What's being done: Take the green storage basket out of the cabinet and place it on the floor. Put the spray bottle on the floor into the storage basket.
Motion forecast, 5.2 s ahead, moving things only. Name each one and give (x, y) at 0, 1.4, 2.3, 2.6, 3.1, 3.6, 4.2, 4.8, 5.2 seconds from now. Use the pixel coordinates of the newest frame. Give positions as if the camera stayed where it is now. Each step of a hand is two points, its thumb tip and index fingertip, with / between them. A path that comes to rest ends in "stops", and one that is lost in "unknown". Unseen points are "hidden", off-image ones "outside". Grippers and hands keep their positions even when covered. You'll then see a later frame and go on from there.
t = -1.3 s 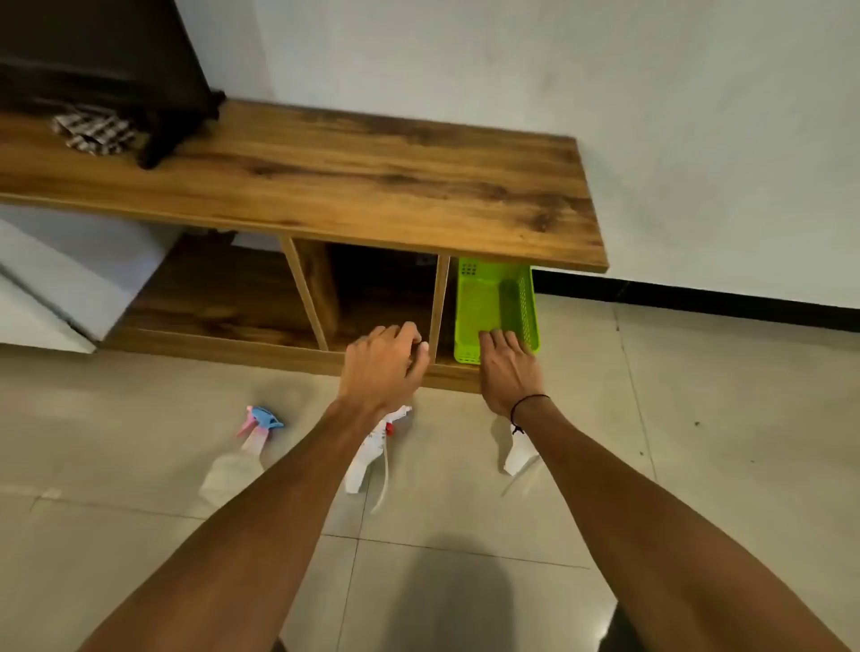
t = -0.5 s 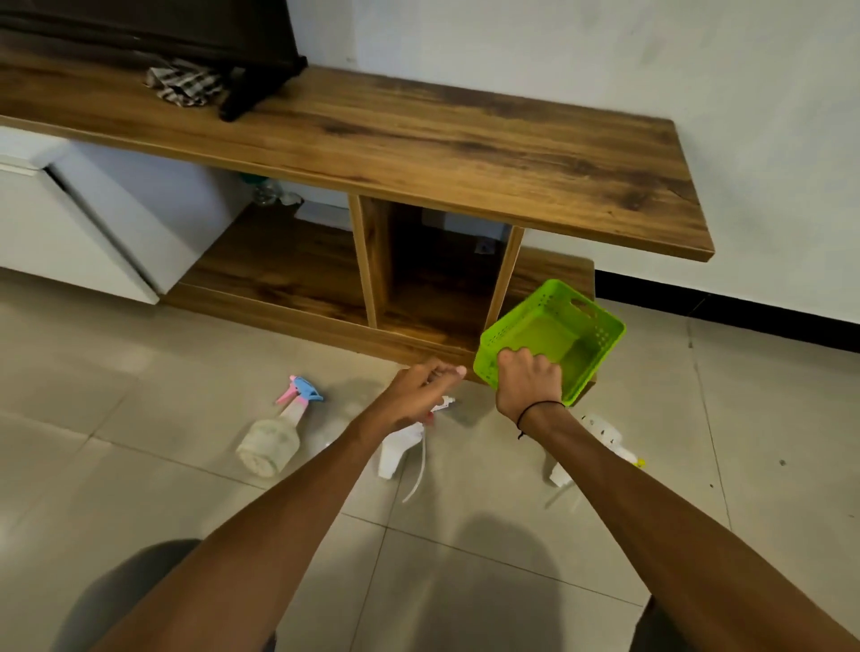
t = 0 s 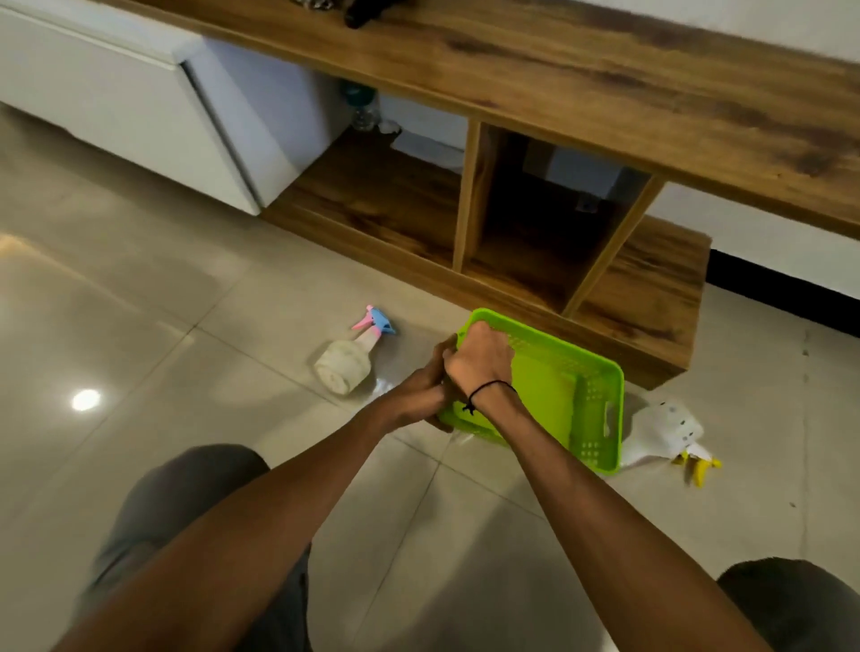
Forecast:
green plastic storage basket: (537, 393) (371, 476) (364, 476) stops
spray bottle with blue and pink nozzle: (349, 356) (349, 356) (343, 356) (333, 344) (308, 393) (327, 420) stops
left hand: (464, 388)/(460, 341) (287, 470)/(296, 428) (294, 422)/(292, 406) (291, 404)/(286, 389) (319, 417)/(295, 387) (332, 448)/(317, 410) (333, 445)/(315, 451) (409, 413)/(400, 413) (443, 392)/(438, 371)
right hand: (448, 348)/(464, 347) (294, 421)/(306, 436) (320, 347)/(359, 356) (307, 343)/(333, 343) (306, 440)/(334, 389) (330, 452)/(351, 409) (347, 455)/(372, 407) (428, 412)/(437, 385) (482, 401)/(504, 394)

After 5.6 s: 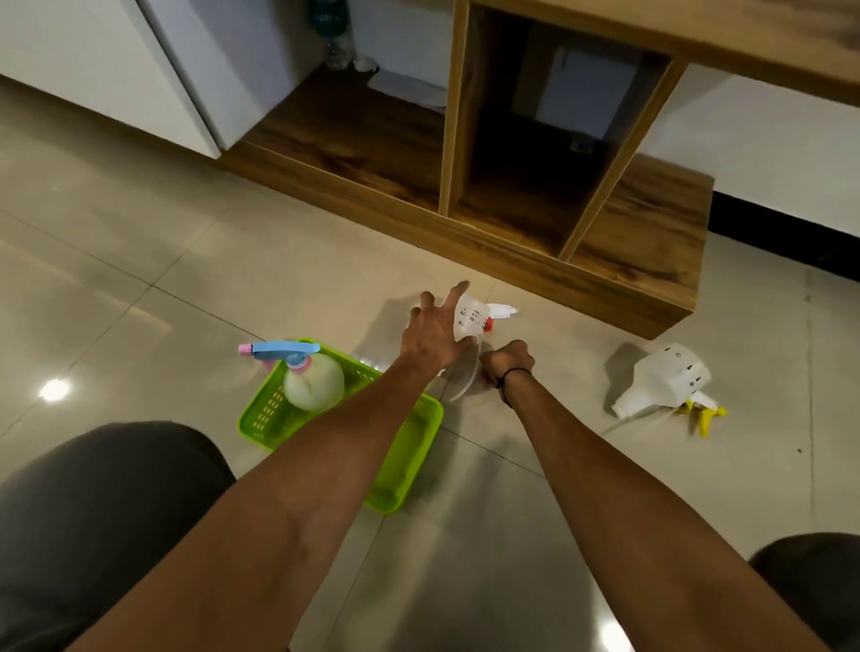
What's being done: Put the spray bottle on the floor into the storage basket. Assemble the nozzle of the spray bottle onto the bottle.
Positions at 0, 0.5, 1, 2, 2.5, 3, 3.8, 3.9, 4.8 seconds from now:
translucent white bottle with black print: (466, 320) (450, 318) (439, 324) (451, 323) (452, 324) (469, 319) (470, 315) (472, 310) (467, 299)
white spray nozzle with red collar: (497, 313) (496, 308) (581, 237) (542, 240) (497, 274) (481, 228) (493, 234) (496, 232) (505, 237)
left hand: (473, 341)/(463, 285) (470, 314)/(429, 295) (446, 297)/(412, 312) (449, 294)/(452, 324) (447, 294)/(466, 328) (478, 278)/(499, 233) (473, 317)/(489, 262) (493, 331)/(495, 259) (500, 278)/(496, 243)
right hand: (479, 358)/(493, 361) (488, 366)/(490, 362) (531, 320)/(527, 313) (481, 310)/(488, 312) (450, 310)/(468, 305) (479, 295)/(482, 293) (474, 272)/(506, 228) (471, 269)/(497, 236) (484, 260)/(487, 242)

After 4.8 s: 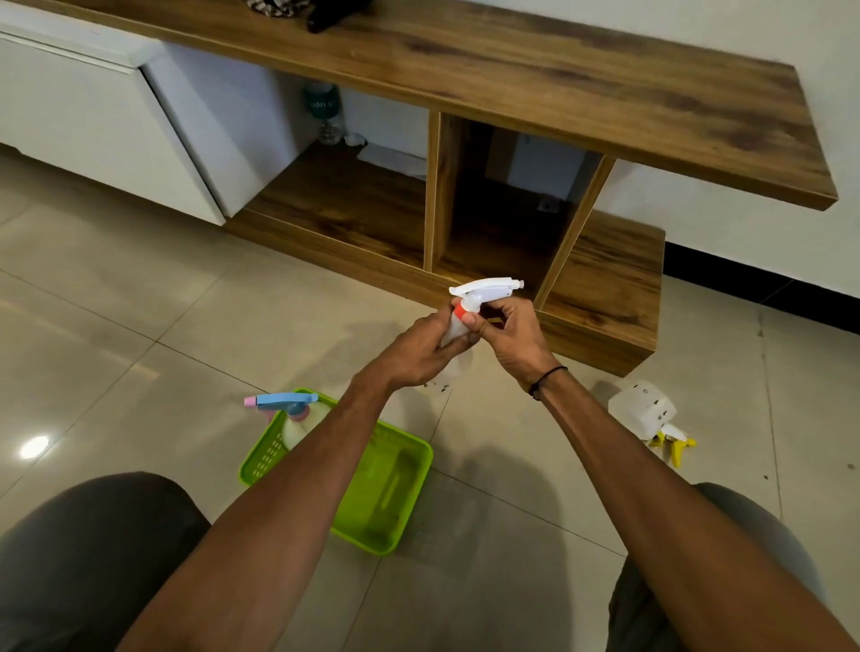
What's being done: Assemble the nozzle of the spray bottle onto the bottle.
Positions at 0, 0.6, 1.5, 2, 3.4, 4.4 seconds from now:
translucent white bottle with black print: (450, 350) (444, 347) (433, 321) (436, 334) (438, 332) (383, 394)
white spray nozzle with red collar: (481, 293) (475, 303) (518, 281) (505, 276) (496, 272) (386, 341)
left hand: (477, 331)/(473, 300) (461, 333)/(444, 334) (433, 345)/(419, 310) (412, 322)/(432, 332) (449, 370)/(423, 317) (418, 411)/(361, 381)
right hand: (463, 315)/(465, 299) (444, 319)/(467, 301) (480, 298)/(493, 280) (471, 299)/(478, 281) (470, 301)/(482, 283) (378, 371)/(396, 352)

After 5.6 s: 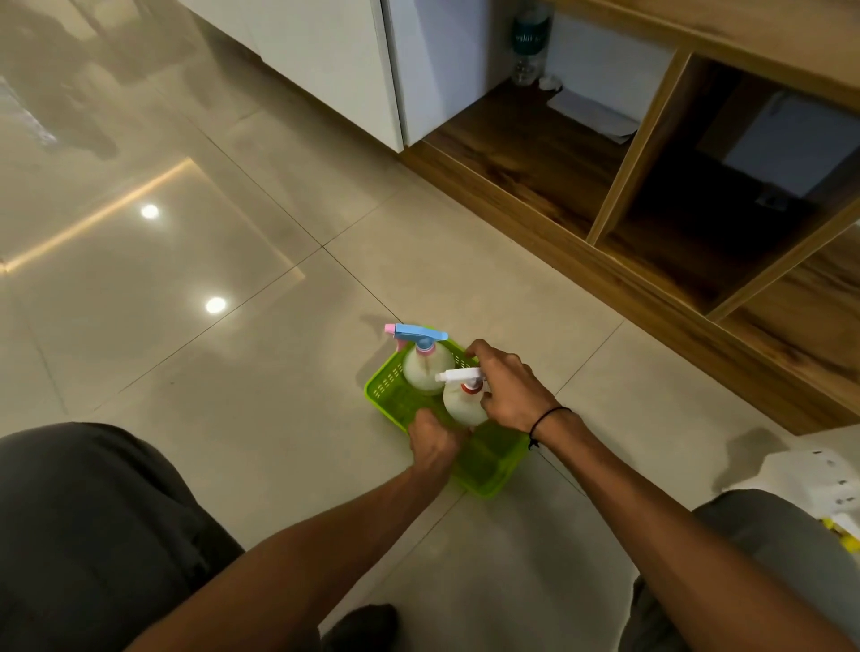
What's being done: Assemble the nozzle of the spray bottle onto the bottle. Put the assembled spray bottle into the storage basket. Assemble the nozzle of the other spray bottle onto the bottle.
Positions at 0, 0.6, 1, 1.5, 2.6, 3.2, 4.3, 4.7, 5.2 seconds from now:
translucent white bottle with black marks: (804, 481) (804, 481) (804, 481) (804, 481) (804, 481) (821, 482) (727, 463) (719, 460) (716, 456)
white and yellow spray nozzle: (844, 530) (844, 530) (844, 530) (844, 530) (844, 530) (847, 535) outside outside outside
left hand: (472, 427)/(455, 424) (368, 353)/(375, 351) (429, 285)/(431, 292) (573, 312)/(572, 318) (706, 480)/(771, 485) (699, 455)/(780, 492) (788, 461)/(777, 434) (785, 460)/(762, 434) (785, 451)/(760, 424)
right hand: (490, 392)/(475, 362) (494, 349)/(485, 337) (510, 345)/(505, 339) (581, 348)/(583, 348) (777, 518)/(789, 523) (759, 521)/(777, 527) outside (851, 422)/(843, 434) (791, 418)/(790, 431)

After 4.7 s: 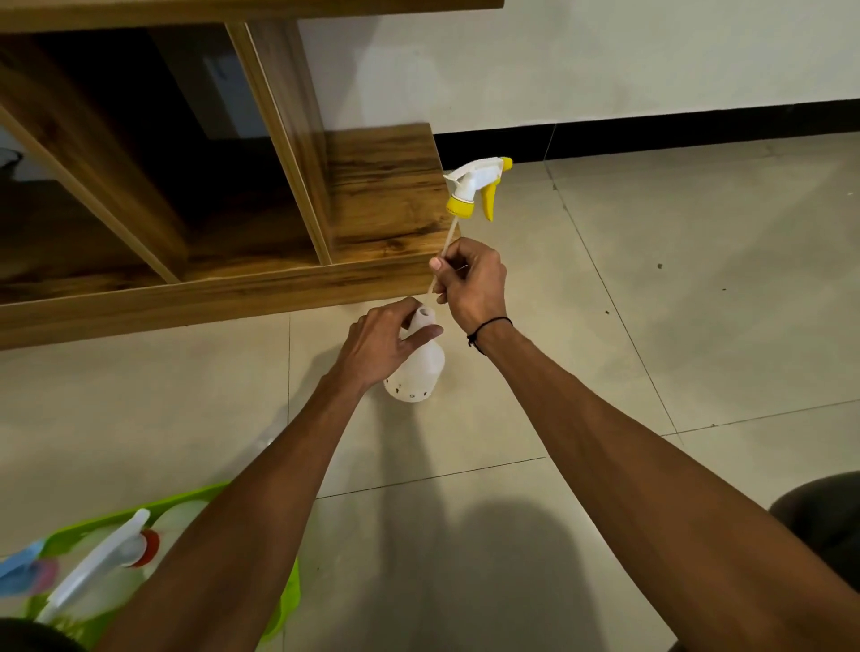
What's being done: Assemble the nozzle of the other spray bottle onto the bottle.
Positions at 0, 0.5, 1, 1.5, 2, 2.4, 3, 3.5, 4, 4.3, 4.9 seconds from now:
translucent white bottle with black marks: (417, 363) (411, 363) (391, 348) (385, 352) (384, 352) (379, 352) (384, 353) (385, 358) stops
white and yellow spray nozzle: (474, 180) (444, 215) (393, 256) (390, 277) (394, 275) (375, 284) (371, 298) (374, 299) (373, 299) (377, 300) (380, 296)
left hand: (441, 323)/(424, 316) (433, 318)/(415, 311) (402, 305)/(389, 303) (400, 314)/(379, 306) (406, 314)/(387, 306) (392, 322)/(390, 305) (392, 335)/(390, 309) (393, 343)/(391, 312) (395, 347)/(398, 325) (395, 346)/(392, 317) (408, 369)/(391, 337)
right hand: (442, 263)/(446, 275) (418, 292)/(425, 301) (397, 297)/(418, 302) (402, 294)/(411, 278) (383, 300)/(414, 265) (383, 315)/(395, 268) (384, 321)/(382, 283) (391, 330)/(383, 287) (374, 339)/(388, 301) (383, 337)/(384, 305) (369, 332)/(399, 307)

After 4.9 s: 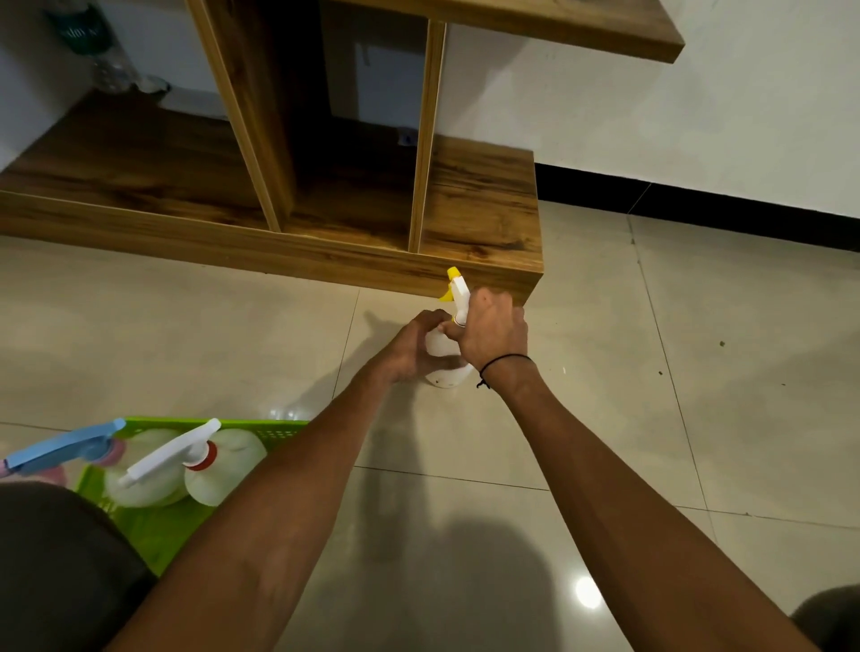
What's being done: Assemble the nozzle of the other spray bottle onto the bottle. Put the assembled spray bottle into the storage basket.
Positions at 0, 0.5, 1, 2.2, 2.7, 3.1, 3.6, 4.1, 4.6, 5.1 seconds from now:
green plastic storage basket: (191, 500) (191, 500) (191, 500) (191, 500) (191, 500) (191, 500) (191, 500) (191, 500) (191, 500) (183, 523)
translucent white bottle with black print: (226, 465) (226, 465) (226, 465) hidden (188, 522) (197, 511) (178, 519) (161, 542) (150, 546) (150, 546)
white spray nozzle with red collar: (180, 449) (180, 449) (180, 449) hidden (48, 616) (97, 580) (107, 524) (127, 512) stops
translucent white bottle with black marks: (447, 355) (446, 357) (422, 333) (107, 506) (148, 512) (208, 499) (209, 529) (229, 556) stops
white and yellow spray nozzle: (458, 293) (461, 300) (445, 267) (73, 377) (151, 378) (207, 386) (205, 425) (235, 493) (239, 499) (239, 499)
left hand: (464, 369)/(454, 334) (459, 390)/(446, 333) (439, 364)/(407, 307) (205, 495)/(68, 481) (189, 581)/(130, 540) (88, 606)/(61, 591) (98, 533)/(90, 543) (120, 525)/(109, 525) (96, 607)/(53, 583) (161, 568)/(122, 570)
right hand: (442, 323)/(474, 308) (433, 328)/(478, 314) (409, 309)/(450, 288) (5, 479)/(101, 429) (102, 457)/(164, 415) (168, 456)/(215, 421) (178, 493)/(215, 458) (226, 547)/(238, 514) (288, 495)/(262, 458) (262, 478)/(274, 439)

